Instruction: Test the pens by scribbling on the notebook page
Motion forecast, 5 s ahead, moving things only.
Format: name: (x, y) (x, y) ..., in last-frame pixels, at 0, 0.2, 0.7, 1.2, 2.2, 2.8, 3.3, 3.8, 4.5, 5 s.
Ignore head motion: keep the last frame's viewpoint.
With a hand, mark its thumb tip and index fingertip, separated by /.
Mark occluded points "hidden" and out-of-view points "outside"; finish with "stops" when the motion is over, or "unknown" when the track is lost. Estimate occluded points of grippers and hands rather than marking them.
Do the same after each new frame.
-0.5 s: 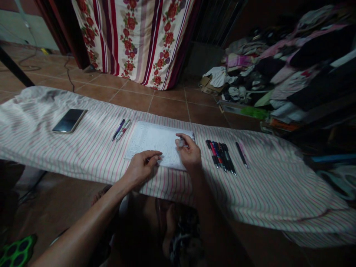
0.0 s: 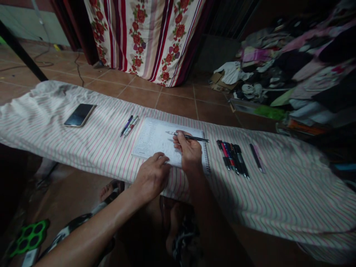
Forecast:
black pen with pink trim: (189, 137) (179, 136) (176, 137) (192, 137) (196, 141) (217, 146) (219, 151) (207, 136) (195, 126) (197, 128)
left hand: (168, 171)/(172, 170) (162, 171)/(166, 165) (145, 165)/(150, 158) (148, 157)/(156, 151) (151, 156)/(156, 149) (162, 160)/(169, 153) (162, 161)/(167, 154) (162, 163)/(167, 154) stops
right hand: (179, 132)/(177, 133) (162, 134)/(167, 135) (162, 130)/(162, 133) (179, 131)/(178, 133) (184, 132)/(182, 133) (208, 136)/(203, 137) (208, 143)/(205, 144) (191, 131)/(192, 132) (185, 124)/(184, 126) (186, 125)/(184, 128)

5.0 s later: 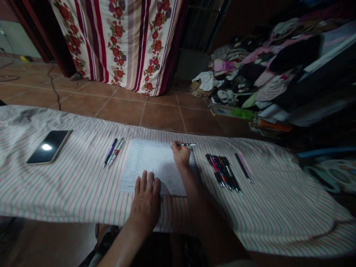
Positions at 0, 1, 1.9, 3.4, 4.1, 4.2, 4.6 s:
black pen with pink trim: (185, 145) (182, 145) (183, 145) (245, 157) (250, 166) stops
right hand: (174, 143)/(172, 145) (172, 143)/(171, 145) (173, 144)/(171, 145) (238, 162)/(244, 158) (252, 172)/(251, 171) (251, 174)/(251, 173) (229, 163)/(226, 158)

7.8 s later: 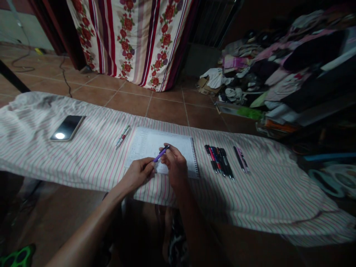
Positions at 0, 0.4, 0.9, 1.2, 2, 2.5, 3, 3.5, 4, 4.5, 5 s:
purple pen with black grip: (159, 156) (161, 159) (164, 162) (151, 155) (148, 152) (153, 161) (151, 158) (154, 159) stops
left hand: (156, 163)/(159, 167) (159, 167)/(160, 173) (167, 170)/(163, 178) (157, 159)/(158, 160) (154, 158)/(155, 151) (156, 164)/(157, 160) (152, 161)/(155, 156) (157, 161)/(158, 158) stops
right hand: (166, 149)/(165, 145) (170, 150)/(168, 148) (171, 151)/(168, 149) (170, 150)/(167, 147) (166, 149)/(165, 148) (165, 158)/(162, 153) (164, 153)/(164, 153) (166, 152)/(165, 153) (167, 151)/(166, 152) (169, 151)/(167, 149) (169, 152)/(168, 153)

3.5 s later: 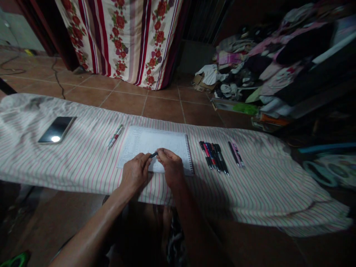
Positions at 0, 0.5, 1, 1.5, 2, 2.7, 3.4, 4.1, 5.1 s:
right hand: (158, 150)/(157, 151) (159, 149)/(159, 150) (161, 148)/(160, 147) (160, 149)/(160, 151) (161, 149)/(160, 152) (167, 149)/(165, 148) (176, 159)/(173, 158) (178, 160)/(174, 156) (169, 157)/(164, 153)

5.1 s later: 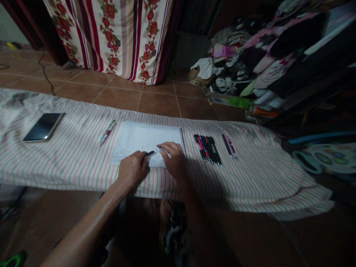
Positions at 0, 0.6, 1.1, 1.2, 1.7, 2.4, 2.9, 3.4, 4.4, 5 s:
right hand: (162, 151)/(158, 146) (158, 152)/(153, 151) (158, 152)/(154, 150) (158, 151)/(155, 143) (155, 147)/(152, 150) (158, 144)/(157, 147) (153, 145)/(153, 151) stops

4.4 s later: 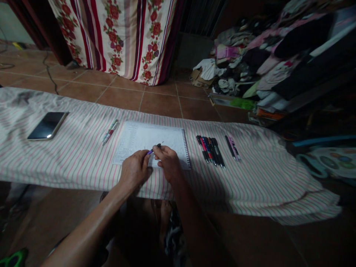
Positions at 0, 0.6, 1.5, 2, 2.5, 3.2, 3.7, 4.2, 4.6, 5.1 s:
right hand: (154, 146)/(156, 150) (154, 147)/(155, 151) (156, 146)/(155, 144) (155, 147)/(156, 143) (155, 147)/(159, 142) (156, 146)/(162, 139) (158, 145)/(164, 139) (159, 144)/(165, 139) stops

